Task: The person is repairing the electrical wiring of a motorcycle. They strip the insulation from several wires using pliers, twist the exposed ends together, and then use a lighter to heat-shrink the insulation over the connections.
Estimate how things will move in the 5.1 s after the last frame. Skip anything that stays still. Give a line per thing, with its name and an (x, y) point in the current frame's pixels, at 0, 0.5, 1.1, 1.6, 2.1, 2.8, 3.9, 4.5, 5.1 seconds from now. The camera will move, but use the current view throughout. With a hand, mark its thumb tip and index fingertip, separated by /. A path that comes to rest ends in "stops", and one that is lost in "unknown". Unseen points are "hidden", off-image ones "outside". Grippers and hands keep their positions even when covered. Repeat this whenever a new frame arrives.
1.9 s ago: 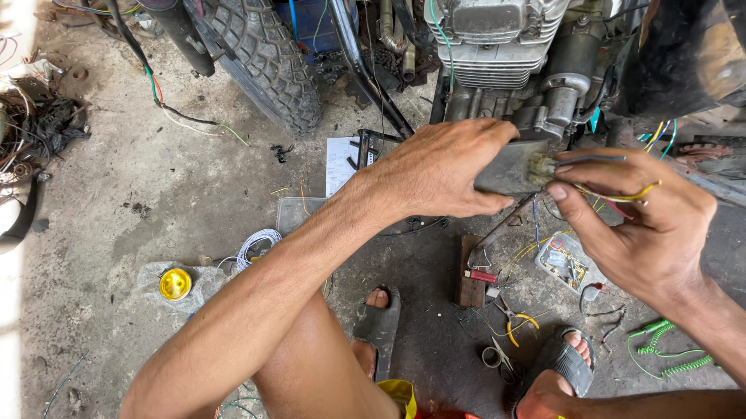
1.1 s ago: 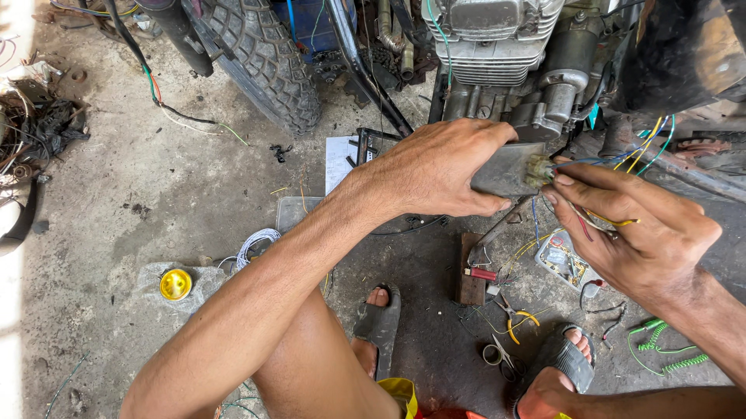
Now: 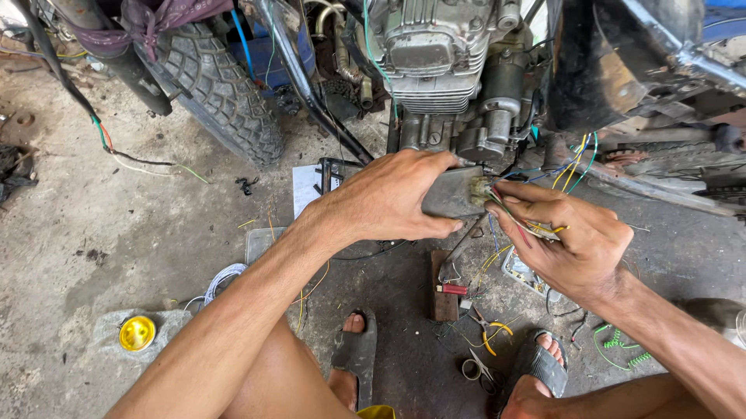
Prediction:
dark grey ignition module with wired connector: (457, 192) (460, 190) (462, 209) (449, 190) (457, 193) (459, 202) (472, 184) (439, 175) (503, 223)
black-handled scissors: (483, 370) (483, 370) (483, 370) (483, 370) (483, 370) (483, 370) (481, 364) (479, 368) (564, 242)
left hand: (455, 227)/(455, 180) (457, 224)/(455, 173) (486, 197)/(493, 163) (484, 174)/(489, 147) (480, 179)/(497, 150) (504, 181)/(512, 173) (513, 147)/(518, 139) (477, 128)/(480, 127) (567, 181)/(576, 169)
right hand: (494, 212)/(513, 213) (494, 211)/(522, 217) (515, 188)/(546, 192) (526, 179)/(532, 123) (522, 180)/(536, 169) (520, 185)/(534, 180) (481, 387)/(489, 356) (479, 385)/(489, 359) (567, 274)/(567, 232)

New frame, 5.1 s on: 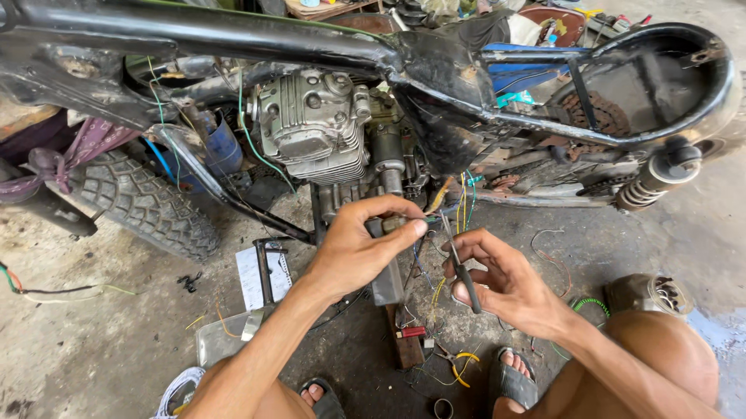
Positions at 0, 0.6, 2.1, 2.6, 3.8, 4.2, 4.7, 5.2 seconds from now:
left hand: (421, 221)/(427, 210) (443, 234)/(449, 223) (431, 237)/(439, 229) (424, 214)/(431, 200) (434, 223)/(442, 219) (441, 230)/(448, 223) (440, 232)/(443, 227) (439, 236)/(444, 231)
right hand: (454, 293)/(449, 257) (463, 292)/(457, 257) (454, 290)/(441, 266) (474, 282)/(451, 269) (464, 280)/(447, 259) (466, 277)/(443, 261) (461, 289)/(446, 270) (463, 285)/(443, 270)

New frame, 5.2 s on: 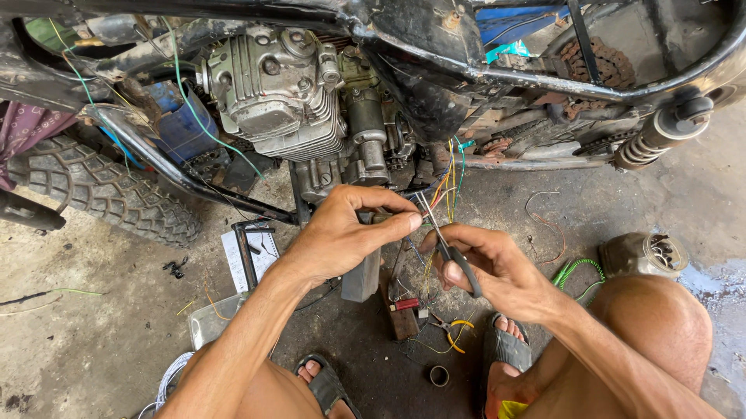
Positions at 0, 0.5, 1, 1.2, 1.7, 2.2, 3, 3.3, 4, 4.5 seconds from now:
dark grey ignition module with wired connector: (362, 263) (361, 265) (360, 254) (368, 257) (376, 255) (354, 257) (355, 251) (353, 257) (343, 262) (340, 259)
black-handled scissors: (445, 247) (446, 247) (490, 205) (489, 205) (493, 200) (453, 240) (447, 242) (447, 243) (441, 248) (445, 243)
left hand: (419, 217)/(425, 211) (419, 222)/(425, 218) (409, 203)/(417, 199) (416, 211)/(419, 221) (423, 214)/(426, 221) (406, 216)/(408, 219) (404, 210)/(402, 201) (407, 221)/(407, 211) (401, 230)/(399, 219) (397, 230)/(396, 221)
right hand: (446, 268)/(427, 251) (442, 268)/(423, 259) (470, 229)/(458, 193) (472, 242)/(452, 187) (472, 235)/(465, 177) (453, 267)/(436, 238) (447, 265)/(433, 244) (448, 264)/(433, 252) (448, 269)/(431, 268) (443, 264)/(428, 256)

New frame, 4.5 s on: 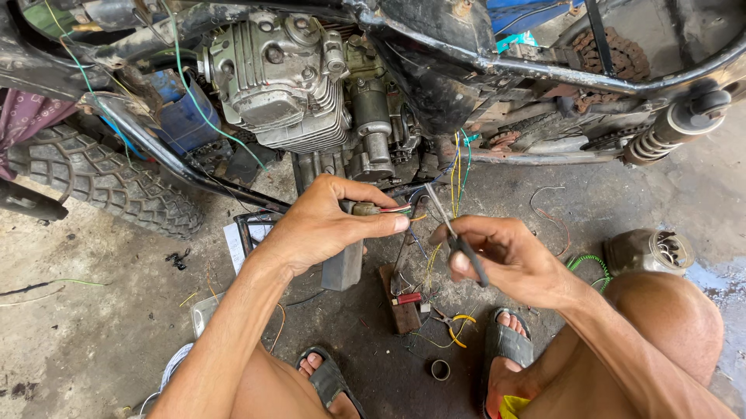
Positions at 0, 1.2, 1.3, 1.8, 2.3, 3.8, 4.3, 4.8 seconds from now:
dark grey ignition module with wired connector: (345, 253) (333, 245) (332, 242) (345, 241) (341, 237) (368, 258) (341, 273) (340, 278)
black-handled scissors: (456, 239) (402, 317) (402, 318) stops
red lighter: (407, 298) (407, 298) (407, 298) (408, 291) hidden (517, 163) (316, 340) (337, 336)
left hand: (404, 224)/(402, 214) (363, 198)/(365, 195) (362, 196)/(364, 192) (373, 191)/(375, 186) (352, 173)/(366, 183) (399, 193)/(418, 202) (403, 228)/(397, 248) (397, 248)/(398, 250)
right hand: (450, 260)/(434, 251) (408, 317)/(411, 319) (411, 312)/(413, 317) (413, 300)/(403, 294) (394, 294)/(411, 294) (437, 208)/(432, 217) (416, 254)/(416, 250) (412, 245)/(422, 247)

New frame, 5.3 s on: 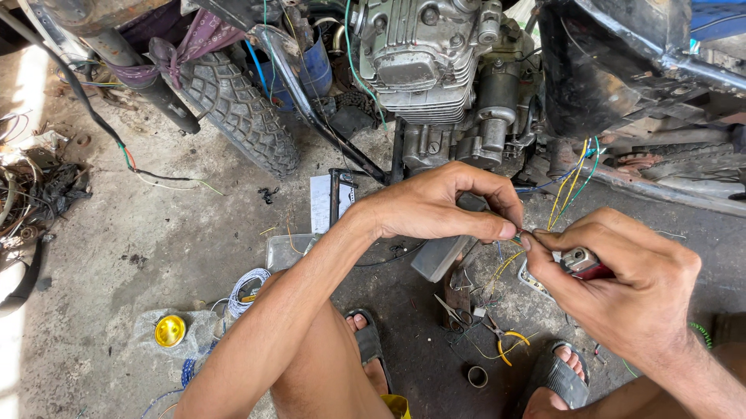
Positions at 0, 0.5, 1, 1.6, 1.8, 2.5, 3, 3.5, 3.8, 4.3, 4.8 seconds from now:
dark grey ignition module with wired connector: (448, 243) (448, 242) (469, 200) (467, 198) (468, 196) (460, 193) (464, 195) (460, 193) (460, 192) (460, 196) (457, 208)
red lighter: (586, 264) (593, 263) (605, 243) (577, 247) (578, 249) (573, 249) (585, 233) (562, 262) (556, 254) (557, 249) (567, 240)
left hand: (513, 235)/(518, 231) (506, 237)/(514, 223) (511, 205)/(515, 184) (508, 210)/(510, 189) (508, 208)/(513, 184) (497, 210)/(508, 185) (499, 215)/(511, 190) (498, 212)/(507, 187) (497, 207)/(504, 186) (498, 206)/(500, 204) (501, 169)/(495, 209)
right hand: (526, 240)/(545, 250) (531, 231)/(550, 246) (547, 214)/(554, 221) (536, 225)/(545, 225) (532, 224)/(548, 235) (525, 228)/(538, 224) (542, 226)/(544, 228) (515, 245)/(524, 237) (523, 238)/(524, 231) (520, 242)/(525, 231) (520, 237)/(524, 247)

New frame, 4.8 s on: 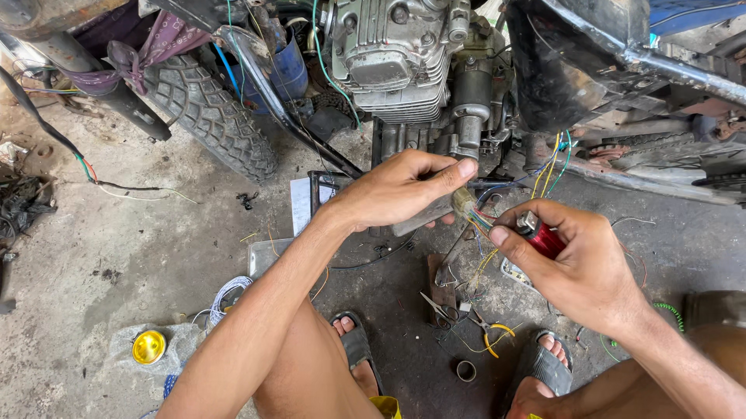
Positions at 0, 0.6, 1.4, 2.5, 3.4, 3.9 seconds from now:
dark grey ignition module with wired connector: (432, 208) (435, 198) (447, 210) (452, 194) (462, 207) (465, 206)
red lighter: (541, 235) (544, 224) (556, 218) (554, 225) (527, 250) (527, 249)
left hand: (473, 168)/(470, 207) (483, 194)/(499, 164) (484, 233)/(493, 217) (490, 208)/(499, 209) (496, 217)/(506, 220) (499, 214)/(507, 218)
right hand: (496, 235)/(500, 244) (507, 227)/(522, 244) (516, 215)/(521, 231) (561, 196)/(521, 220) (531, 213)/(511, 263) (524, 223)/(521, 264)

